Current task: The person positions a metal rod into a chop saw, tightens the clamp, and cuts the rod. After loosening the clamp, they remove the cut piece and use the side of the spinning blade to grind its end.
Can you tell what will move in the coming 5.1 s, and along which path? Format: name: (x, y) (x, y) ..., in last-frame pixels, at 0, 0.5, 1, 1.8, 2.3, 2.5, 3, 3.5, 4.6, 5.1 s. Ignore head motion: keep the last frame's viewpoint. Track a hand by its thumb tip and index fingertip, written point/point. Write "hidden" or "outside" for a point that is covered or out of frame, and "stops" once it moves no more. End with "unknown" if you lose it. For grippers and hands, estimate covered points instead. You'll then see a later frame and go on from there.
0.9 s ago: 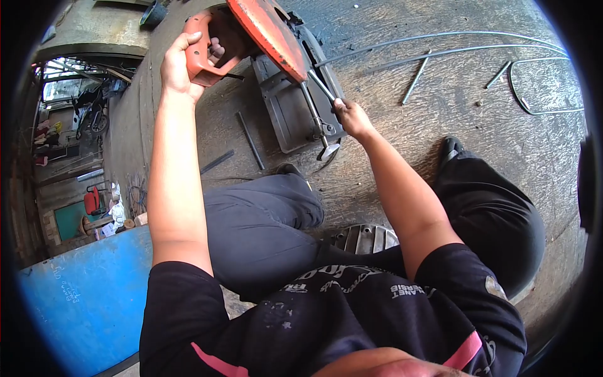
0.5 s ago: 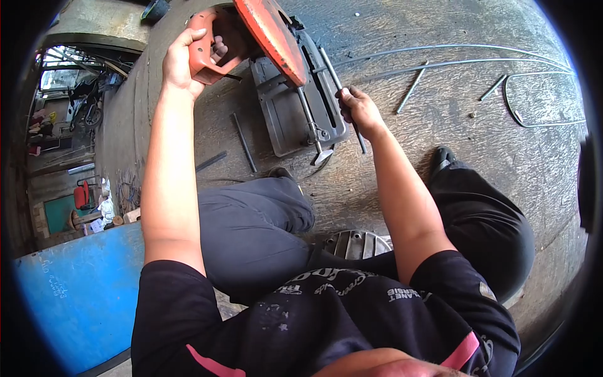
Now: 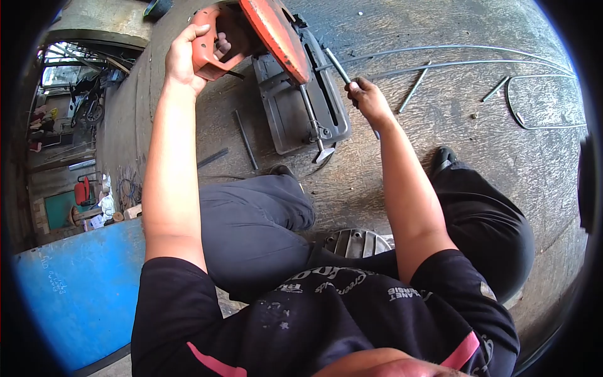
short metal rod: (354, 91) (343, 112) (341, 114) (339, 109) (341, 105) (342, 105) (364, 89) (364, 60) stops
right hand: (349, 85)/(347, 90) (336, 99)/(335, 106) (334, 102)/(331, 114) (330, 105)/(339, 105) (333, 105)/(341, 104) (336, 100)/(340, 102) (349, 81)/(349, 81) (346, 61)/(346, 62) stops

